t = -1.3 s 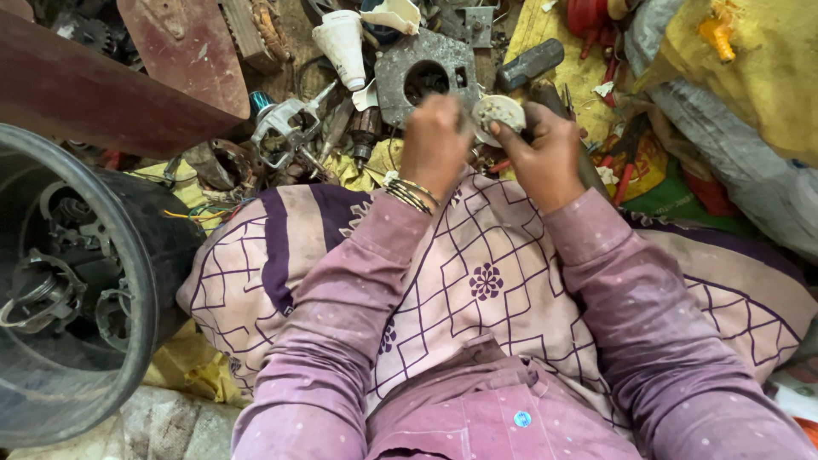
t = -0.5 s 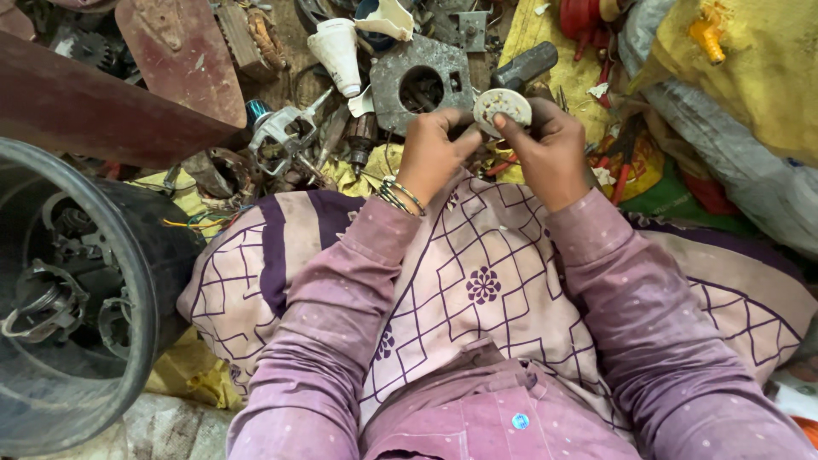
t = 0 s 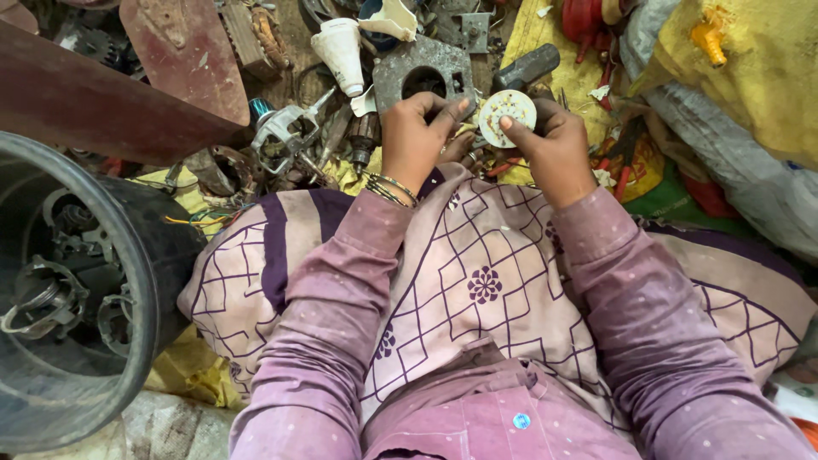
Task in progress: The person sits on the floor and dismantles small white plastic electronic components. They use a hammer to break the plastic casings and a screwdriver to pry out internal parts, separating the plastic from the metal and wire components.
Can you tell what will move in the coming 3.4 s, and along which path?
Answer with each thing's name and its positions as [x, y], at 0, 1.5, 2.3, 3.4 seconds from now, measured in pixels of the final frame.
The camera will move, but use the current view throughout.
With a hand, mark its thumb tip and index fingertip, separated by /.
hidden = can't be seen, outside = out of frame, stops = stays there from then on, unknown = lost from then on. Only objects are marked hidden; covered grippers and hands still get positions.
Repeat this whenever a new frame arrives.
round white LED disc: [507, 118] [496, 125] [452, 156] hidden
left hand: [461, 110]/[455, 112] [471, 118]/[472, 102] [432, 160]/[420, 137] [217, 423]/[186, 422]
right hand: [504, 121]/[504, 111] [491, 133]/[495, 110] [487, 139]/[491, 132] [490, 117]/[502, 109]

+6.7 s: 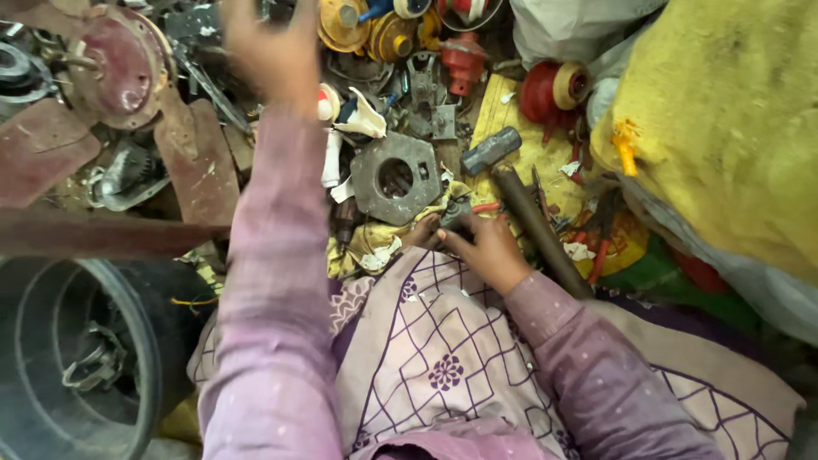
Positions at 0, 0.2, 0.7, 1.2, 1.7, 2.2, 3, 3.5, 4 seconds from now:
white cone-shaped bulb casing: hidden [318, 151] [389, 217] [388, 225] [402, 221] [419, 225] [449, 229] [429, 219] [405, 193]
small white bulb base cap: hidden hidden [449, 247] [450, 252] [459, 241] [473, 236] [488, 216] [470, 210] [440, 184]
small circuit board with wires: hidden hidden hidden hidden hidden [382, 233] [415, 241] [394, 222] [374, 202]
right hand: [442, 232]/[452, 227] [446, 220]/[454, 211] [457, 241]/[441, 229] [443, 268]/[435, 239] [447, 255]/[442, 227] [459, 239]/[454, 215] [483, 210]/[478, 201] [490, 202]/[480, 187] [536, 193]/[563, 173]

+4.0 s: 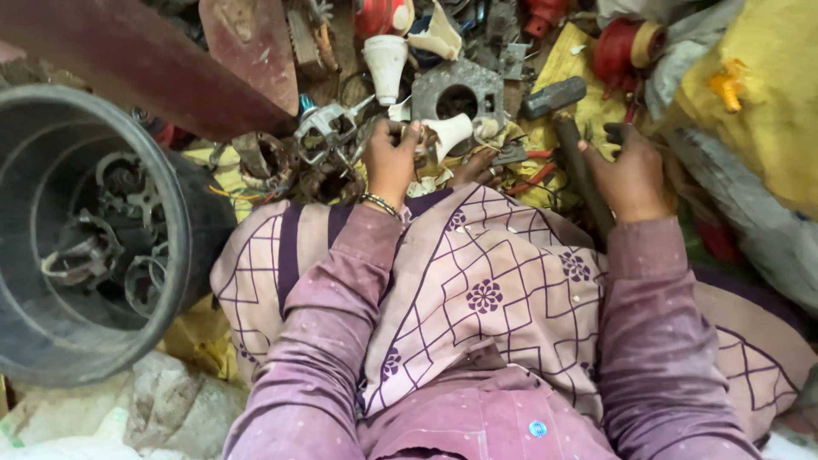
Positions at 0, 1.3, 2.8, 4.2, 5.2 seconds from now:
white cone-shaped bulb casing: [449, 133] [451, 139] [458, 129] [466, 152] hidden
hammer: [566, 129] [661, 84] [583, 127] [591, 127] [591, 127]
small white bulb base cap: [486, 128] [485, 129] [491, 143] [541, 148] [512, 175]
small circuit board with wires: [417, 137] hidden hidden hidden [485, 178]
left hand: [418, 128]/[408, 135] [452, 162]/[424, 120] [457, 143]/[435, 118] [446, 123]/[467, 138] [496, 183]/[495, 170]
right hand: [576, 150]/[603, 136] [620, 141]/[619, 135] [584, 140]/[605, 130] [538, 159]/[540, 132] [521, 168]/[509, 148]

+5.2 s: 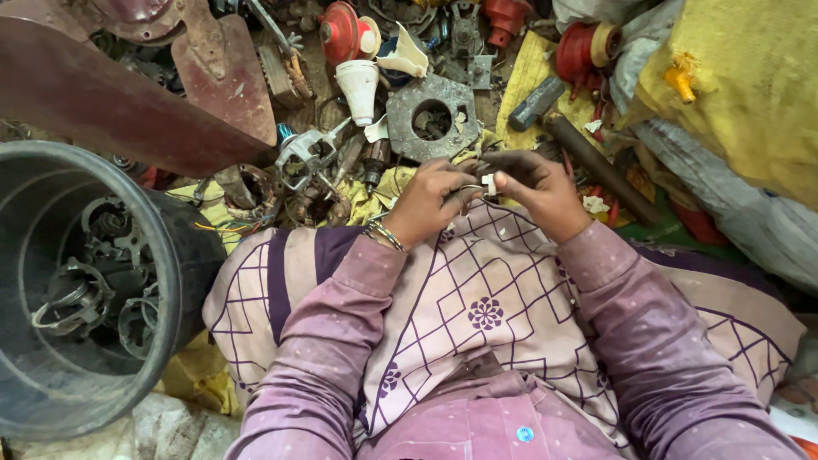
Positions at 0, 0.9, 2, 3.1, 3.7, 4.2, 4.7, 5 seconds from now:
hammer: [562, 130] [562, 130] [562, 130] [562, 130] [562, 130] [550, 127] [545, 99] [468, 146]
small white bulb base cap: [491, 184] [505, 167] [476, 185] hidden hidden hidden hidden hidden
small circuit board with wires: [465, 189] hidden [445, 165] [477, 200] [477, 183] [410, 158] hidden hidden
left hand: [476, 193]/[474, 180] [475, 189]/[467, 191] [456, 168]/[463, 162] [481, 207]/[484, 197] [471, 189]/[469, 181] [414, 161]/[409, 152] [416, 163]/[417, 156] [420, 165]/[418, 160]
right hand: [498, 177]/[485, 158] [510, 162]/[515, 147] [473, 200]/[478, 159] [513, 155]/[499, 167] [498, 163]/[487, 173] [552, 163]/[586, 139] [554, 128]/[552, 146] [485, 166]/[502, 171]

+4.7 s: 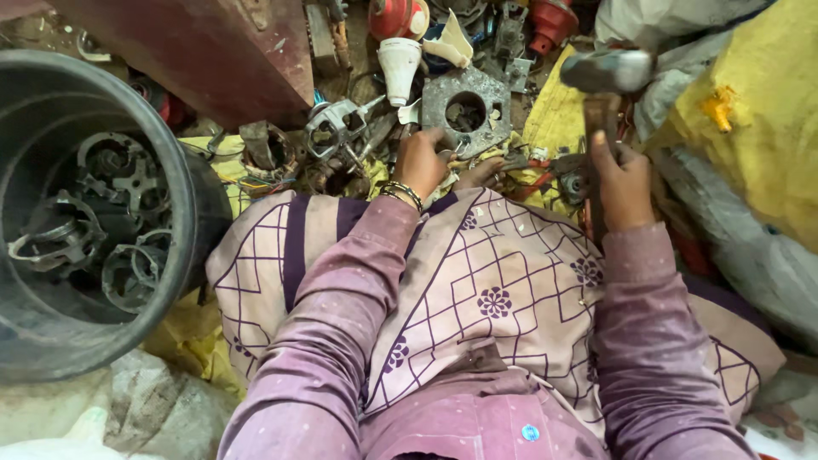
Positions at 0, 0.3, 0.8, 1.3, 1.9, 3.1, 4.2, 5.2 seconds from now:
white cone-shaped bulb casing: hidden hidden hidden hidden hidden hidden [573, 135] [393, 24]
hammer: [602, 109] [521, 143] [541, 137] [512, 151] [510, 159] [559, 136] stops
small circuit board with wires: hidden hidden hidden hidden hidden [465, 138] [486, 167] [456, 160]
left hand: [452, 153]/[454, 145] [454, 155]/[453, 150] [457, 156]/[454, 150] [458, 157]/[451, 150] [459, 157]/[450, 149] [469, 131]/[467, 127] [494, 169]/[494, 152] [449, 137]/[456, 145]
right hand: [598, 140]/[590, 157] [525, 166]/[538, 174] [539, 163]/[559, 163] [516, 177]/[539, 174] [514, 183]/[542, 180] [493, 203]/[527, 133] [584, 156]/[573, 119] [584, 126]/[598, 90]

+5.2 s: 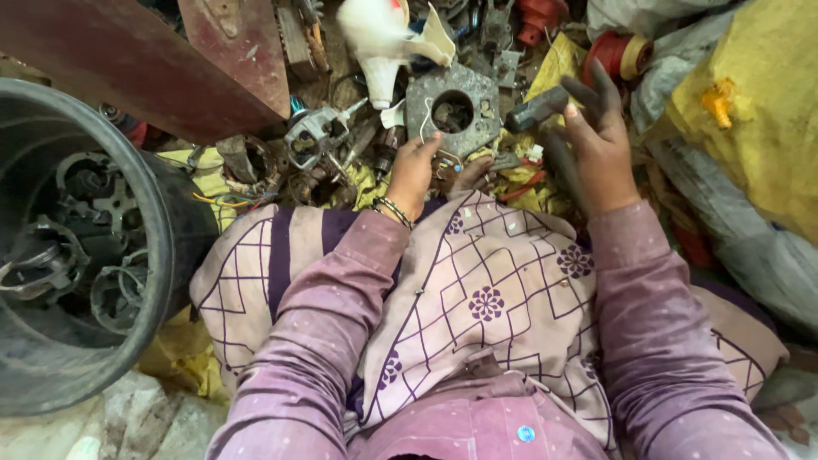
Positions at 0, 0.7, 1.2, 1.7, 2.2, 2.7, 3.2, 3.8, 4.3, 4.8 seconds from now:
white cone-shaped bulb casing: [371, 23] [348, 73] stops
small circuit board with wires: [445, 158] [457, 144] hidden hidden hidden hidden hidden hidden hidden hidden
white plastic fragments: hidden hidden hidden hidden hidden hidden [416, 194] [433, 161] [375, 63] hidden
left hand: [437, 135]/[445, 142] [435, 117]/[454, 121] [436, 106]/[468, 133] [437, 109]/[453, 126] [447, 165]/[436, 166] [456, 175]/[440, 172] [420, 134]/[412, 134] [436, 162]/[429, 153] [359, 79]/[381, 67] [401, 90]/[410, 88]
right hand: [573, 121]/[586, 82] [535, 90]/[558, 58] [680, 107]/[736, 71] [762, 124]/[797, 96] [542, 163]/[558, 141] [528, 151]/[532, 134] [539, 145]/[546, 140] [546, 139]/[546, 140] [530, 165]/[529, 155] unknown

